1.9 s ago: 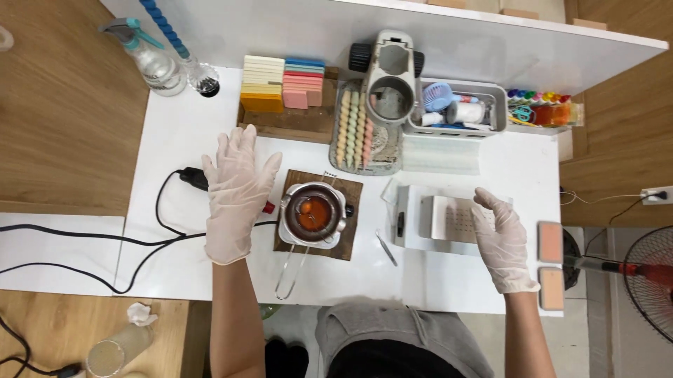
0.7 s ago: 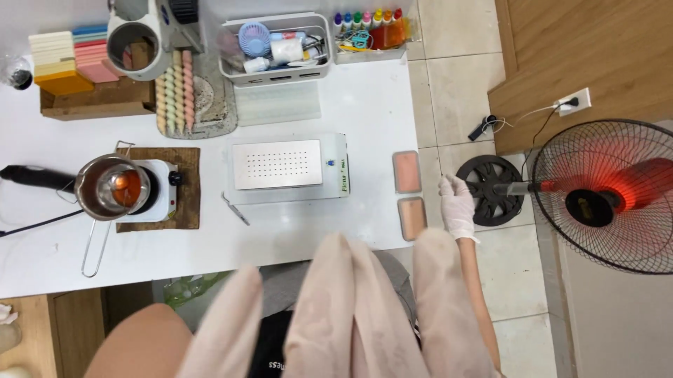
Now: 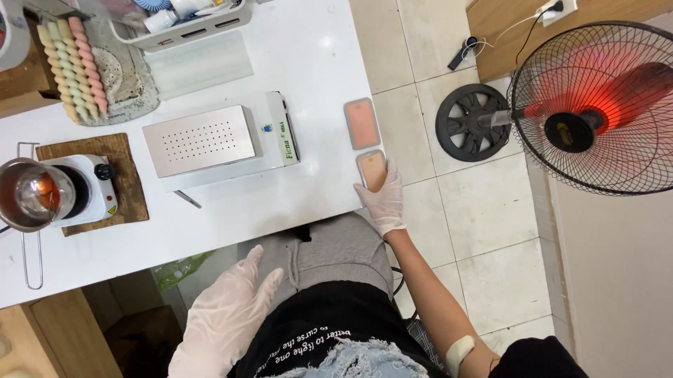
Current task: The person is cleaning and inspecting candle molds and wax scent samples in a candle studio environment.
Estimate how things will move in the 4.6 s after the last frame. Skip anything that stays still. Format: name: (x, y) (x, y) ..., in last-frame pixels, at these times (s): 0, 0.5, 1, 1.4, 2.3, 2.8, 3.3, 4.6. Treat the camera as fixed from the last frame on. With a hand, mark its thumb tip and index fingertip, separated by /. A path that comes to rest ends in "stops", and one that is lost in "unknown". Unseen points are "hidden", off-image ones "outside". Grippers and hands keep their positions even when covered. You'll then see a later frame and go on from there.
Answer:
gray silicone mold: (372, 170) (374, 166) (334, 190) (168, 302) outside outside outside outside
peach wax tablet: (372, 170) (376, 167) (334, 190) (168, 302) outside outside outside outside
curved metal tweezers: (187, 198) (187, 198) (187, 198) (187, 198) (99, 213) (16, 227) outside outside
left hand: (280, 272)/(254, 247) (294, 266)/(269, 238) (267, 246)/(273, 232) (193, 241)/(227, 227) outside outside outside outside
right hand: (354, 186)/(392, 160) (360, 175)/(393, 152) (334, 200)/(354, 164) (220, 299)/(153, 271) (204, 193)/(196, 176) (22, 232)/(8, 203) outside outside

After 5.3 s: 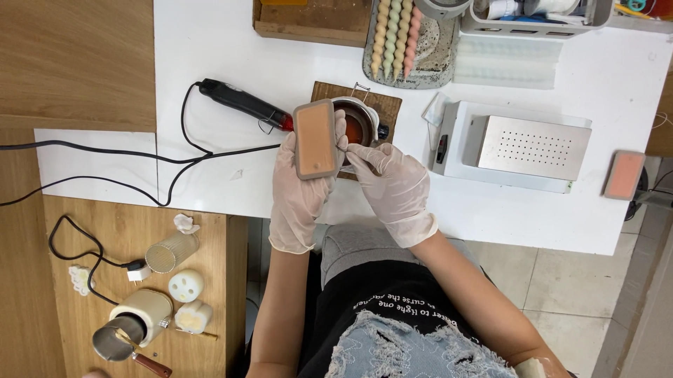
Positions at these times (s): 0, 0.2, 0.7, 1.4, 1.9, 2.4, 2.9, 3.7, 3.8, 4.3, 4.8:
gray silicone mold: (314, 139) (313, 138) (311, 133) (305, 130) (304, 132) (298, 134) (304, 143) (370, 190) (382, 200) (433, 215) (563, 236)
peach wax tablet: (314, 139) (313, 138) (311, 133) (305, 130) (304, 132) (298, 134) (304, 143) (370, 191) (383, 202) (432, 216) (562, 238)
curved metal tweezers: (357, 156) (357, 152) (358, 152) (361, 147) (352, 144) (357, 140) (357, 139) (438, 167) (449, 179) (518, 205) (669, 233)
left hand: (293, 132)/(325, 111) (288, 131)/(321, 110) (284, 126)/(318, 106) (279, 123)/(311, 105) (280, 125)/(311, 107) (271, 130)/(300, 111) (277, 132)/(298, 117) (339, 176)/(372, 166) (352, 181)/(385, 171) (394, 183)/(437, 173) (542, 219)/(554, 200)
right hand: (351, 156)/(353, 144) (350, 154)/(354, 142) (351, 152)/(357, 145) (352, 148)/(361, 148) (343, 146)/(355, 144) (349, 141)/(355, 137) (352, 140)/(359, 132) (441, 171)/(414, 155) (456, 182)/(426, 167) (503, 207)/(486, 185) (621, 217)/(603, 215)

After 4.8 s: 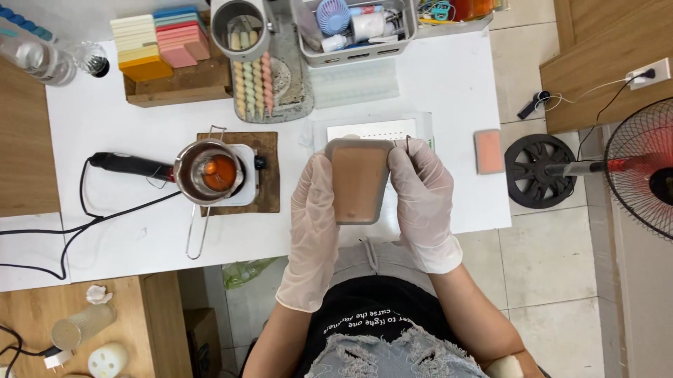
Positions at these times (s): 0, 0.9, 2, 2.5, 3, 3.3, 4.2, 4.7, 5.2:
gray silicone mold: (357, 181) (461, 180) (458, 207) (460, 210) (458, 209) (455, 210) (455, 187) (410, 185) (328, 189)
peach wax tablet: (357, 183) (460, 182) (458, 210) (459, 211) (458, 211) (456, 212) (455, 187) (410, 185) (328, 189)
curved metal tweezers: (405, 149) (497, 138) (503, 168) (498, 165) (498, 168) (490, 165) (485, 150) (475, 151) (413, 151)
left hand: (319, 167)/(342, 154) (448, 158)/(458, 141) (424, 186)/(437, 176) (427, 185)/(443, 179) (423, 187)/(439, 182) (422, 186)/(438, 182) (382, 193)/(424, 180) (377, 198)/(395, 183) (285, 199)/(313, 183)
right hand: (395, 153)/(384, 155) (487, 146)/(469, 146) (494, 174)/(470, 175) (492, 172)/(467, 177) (492, 175)/(466, 179) (488, 174)/(460, 180) (477, 152)/(458, 163) (479, 150)/(444, 149) (409, 158)/(408, 146)

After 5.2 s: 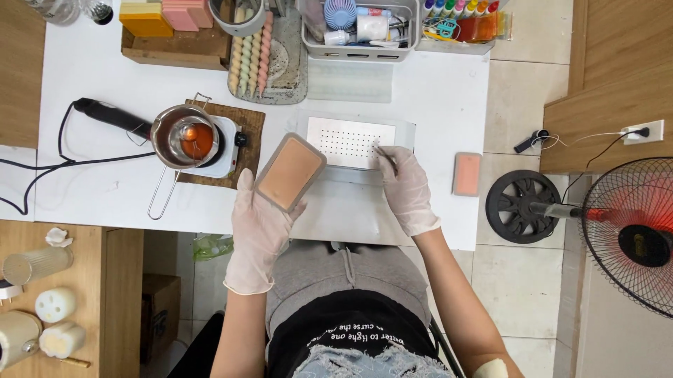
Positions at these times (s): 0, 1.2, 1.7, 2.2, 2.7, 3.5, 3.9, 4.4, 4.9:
gray silicone mold: (290, 172) (319, 161) (303, 162) (311, 176) (311, 177) (326, 164) (329, 164) (324, 159) (325, 156)
peach wax tablet: (290, 172) (319, 161) (302, 163) (309, 177) (311, 180) (326, 165) (329, 165) (323, 159) (320, 166)
curved metal tweezers: (384, 154) hidden (323, 136) (323, 136) (323, 136) hidden hidden hidden hidden
left hand: (244, 173)/(278, 164) (271, 135)/(296, 139) (270, 128)/(294, 137) (288, 131)/(303, 136) (289, 132)/(311, 139) (291, 143)/(323, 141) (299, 145)/(320, 145) (298, 120)/(321, 104) (303, 122)/(324, 104)
right hand: (380, 161)/(382, 149) (363, 137)/(340, 135) (333, 149)/(321, 138) (339, 143)/(332, 153) (342, 141)/(326, 146) (354, 137)/(344, 143) (358, 138)/(347, 140) (361, 136)/(348, 124) (353, 136)/(336, 128)

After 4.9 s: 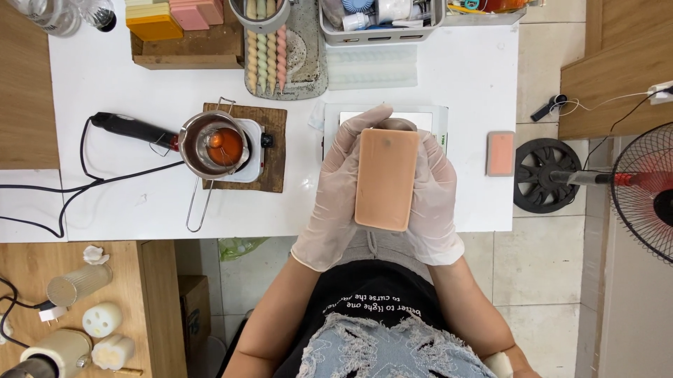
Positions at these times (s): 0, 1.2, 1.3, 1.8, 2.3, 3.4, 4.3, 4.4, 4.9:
gray silicone mold: (390, 168) (389, 172) (389, 172) (391, 173) (394, 174) (396, 167) (430, 141) (433, 141) (469, 154)
peach wax tablet: (386, 180) (390, 185) (391, 185) (393, 186) (394, 186) (402, 163) (346, 142) (343, 142) (348, 152)
left hand: (368, 137)/(386, 114) (376, 144)/(383, 118) (377, 144)/(383, 118) (378, 144)/(383, 119) (382, 145)/(387, 120) (349, 126)/(379, 102) (329, 119)/(349, 92) (331, 122)/(344, 92) (357, 143)/(355, 103)
right hand: (418, 144)/(395, 136) (408, 145)/(393, 139) (408, 145)/(393, 139) (404, 147)/(391, 136) (402, 147)/(392, 134) (415, 134)/(399, 120) (454, 111)/(440, 114) (461, 115)/(445, 117) (503, 139)/(492, 133)

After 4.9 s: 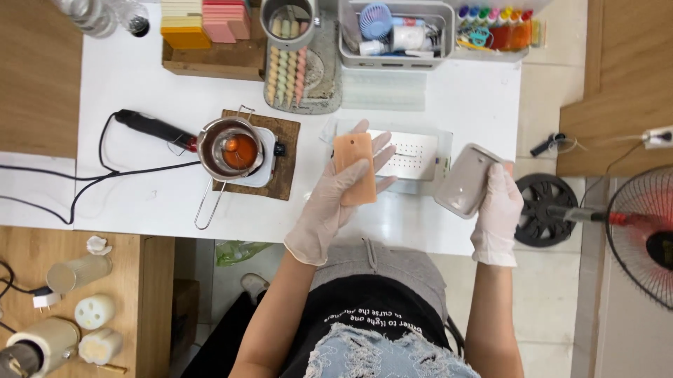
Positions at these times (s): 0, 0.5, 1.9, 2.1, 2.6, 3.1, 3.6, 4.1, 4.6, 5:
gray silicone mold: (467, 181) (468, 194) (445, 199) stops
peach wax tablet: (354, 168) (330, 208) (449, 215) (461, 219) (478, 222) (504, 227) (498, 221) (501, 221) (497, 220) (489, 222)
left hand: (363, 159)/(364, 125) (340, 210)/(330, 165) (454, 202)/(435, 178) (471, 214)/(442, 177) (467, 209)/(445, 180) (454, 210)/(437, 187) (457, 213)/(443, 191) (455, 213)/(443, 190) (452, 213)/(439, 192) (431, 218)/(417, 198)
right hand: (498, 168)/(488, 162) (476, 177)/(481, 174) (474, 207)/(448, 195) (485, 216)/(461, 204) (509, 218)/(476, 205) (491, 230)/(522, 215) (480, 221)/(525, 216) (484, 225)/(534, 222) (476, 237)/(508, 219) (470, 243)/(495, 222)

